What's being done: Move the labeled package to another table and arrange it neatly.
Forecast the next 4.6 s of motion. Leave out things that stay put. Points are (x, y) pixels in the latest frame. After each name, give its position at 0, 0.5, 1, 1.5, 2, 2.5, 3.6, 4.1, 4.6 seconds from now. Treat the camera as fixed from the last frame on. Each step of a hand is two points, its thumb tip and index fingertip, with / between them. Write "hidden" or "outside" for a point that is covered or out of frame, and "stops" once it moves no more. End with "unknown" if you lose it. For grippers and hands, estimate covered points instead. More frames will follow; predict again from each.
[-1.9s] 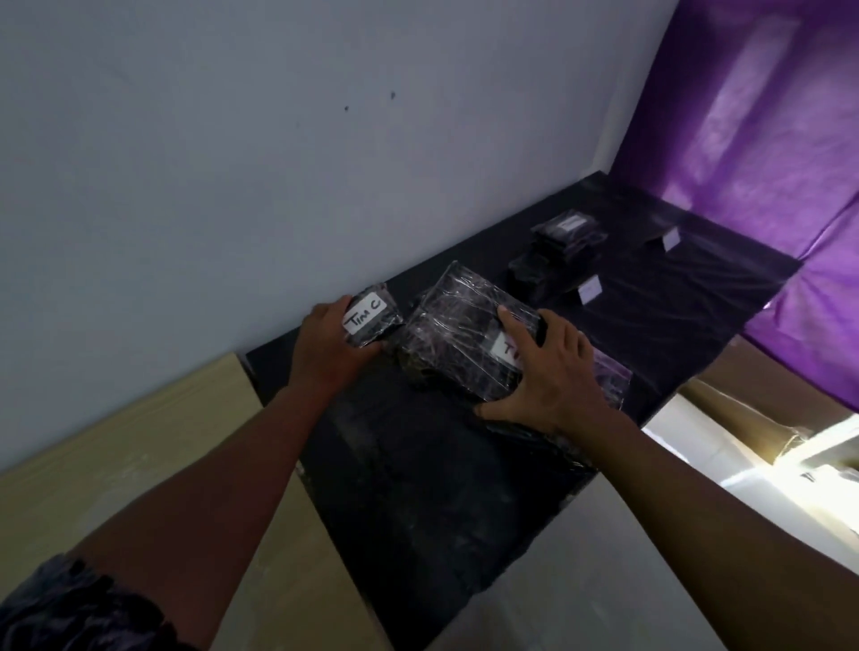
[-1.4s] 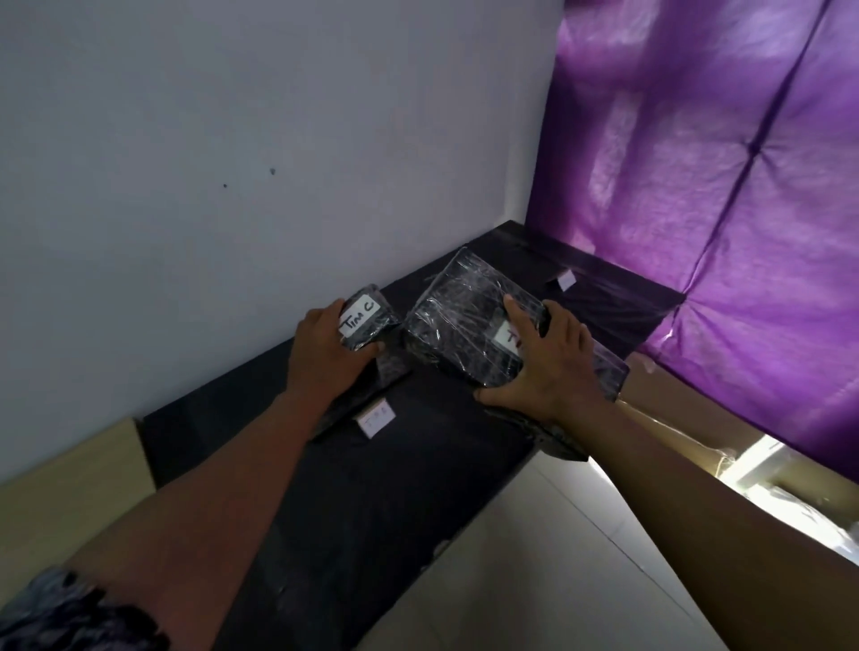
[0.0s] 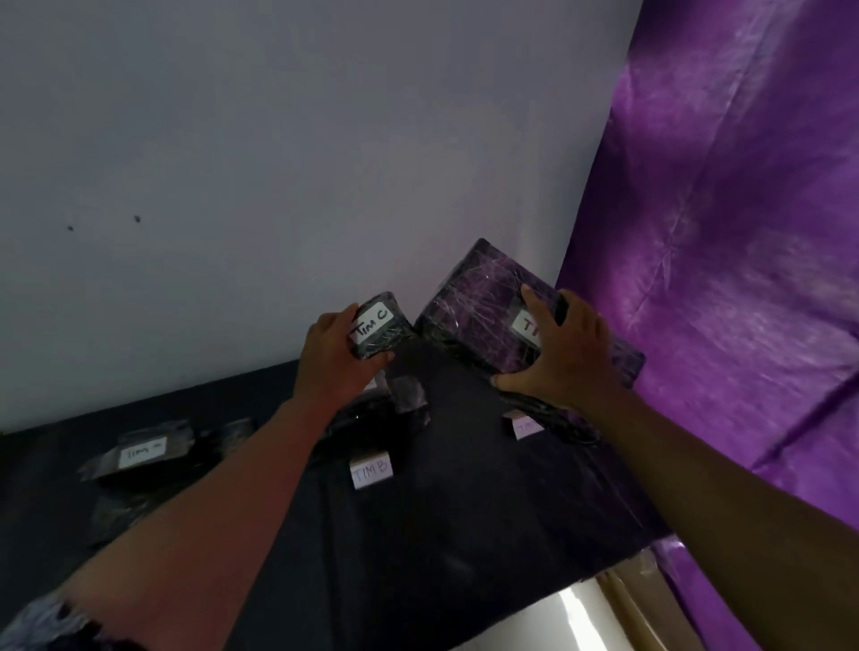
small black wrapped package labeled Tim C: (377, 326) (414, 311) (438, 313) (444, 328) (483, 339) (509, 344) (490, 324) (475, 297) (475, 293)
large black wrapped package labeled Tim C: (523, 333) (538, 316) (520, 329) (492, 357) (494, 358) (490, 360) (479, 338) (464, 312) (465, 307)
left hand: (389, 358)/(354, 307) (430, 336)/(393, 293) (461, 329)/(420, 299) (467, 342)/(425, 316) (502, 355)/(466, 327) (522, 363)/(496, 323) (477, 361)/(441, 331) (462, 330)/(430, 303) (467, 331)/(436, 298)
right hand: (492, 379)/(529, 287) (522, 355)/(538, 273) (527, 359)/(500, 296) (507, 381)/(468, 329) (520, 377)/(501, 317) (537, 372)/(531, 322) (515, 346)/(520, 310) (498, 319)/(503, 287) (497, 315)/(502, 281)

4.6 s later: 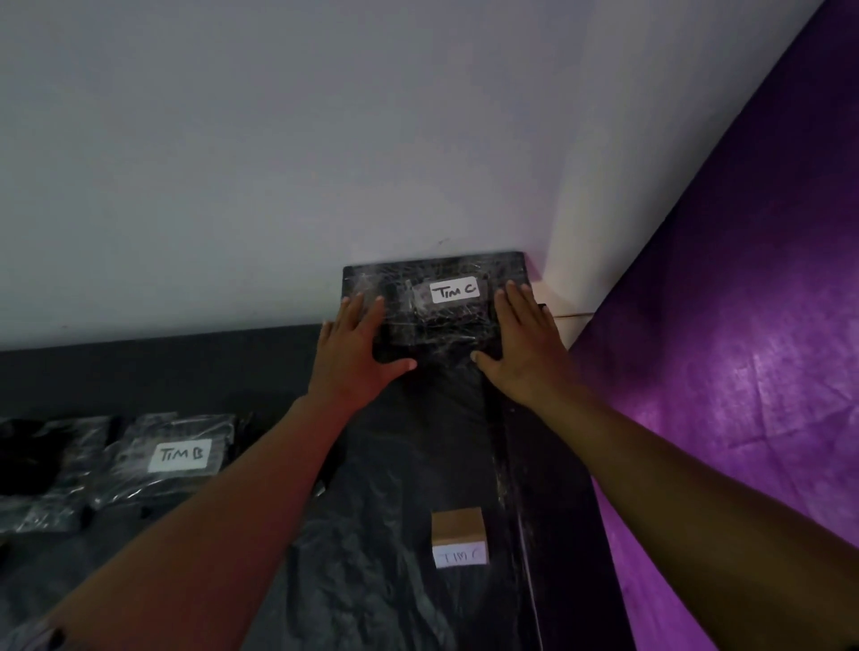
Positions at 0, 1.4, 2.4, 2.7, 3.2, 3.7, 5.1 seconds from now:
large black wrapped package labeled Tim C: (436, 309) (468, 301) stops
stack of black wrapped packages labeled Tim B: (177, 463) (172, 469) (218, 398) (231, 352) (241, 318) (240, 312) (232, 319)
left hand: (412, 364)/(378, 296) (123, 531)/(79, 438) (168, 456)/(155, 411) (181, 402)/(168, 354) (195, 363)/(180, 319) (196, 361)/(184, 321) outside
right hand: (473, 347)/(503, 284) (167, 536)/(209, 422) (254, 439)/(278, 386) (265, 388)/(287, 341) (273, 350)/(294, 306) (275, 346)/(293, 299) outside

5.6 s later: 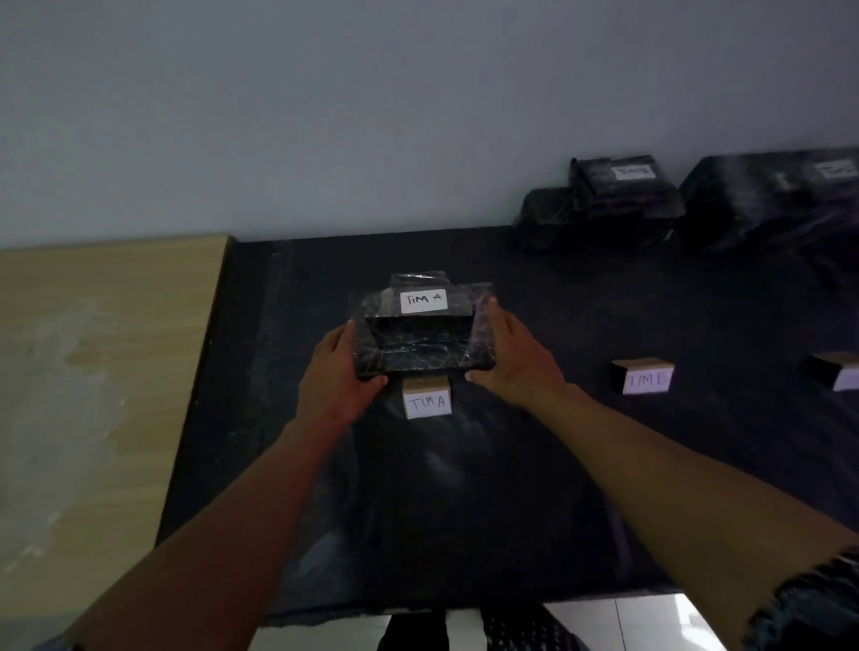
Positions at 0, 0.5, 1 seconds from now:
stack of black wrapped packages labeled Tim A: (423, 326) (427, 333) (420, 285)
left hand: (384, 379)/(353, 318) (391, 373)/(378, 336) (389, 324)/(377, 296)
right hand: (464, 377)/(492, 295) (464, 369)/(480, 321) (456, 314)/(469, 274)

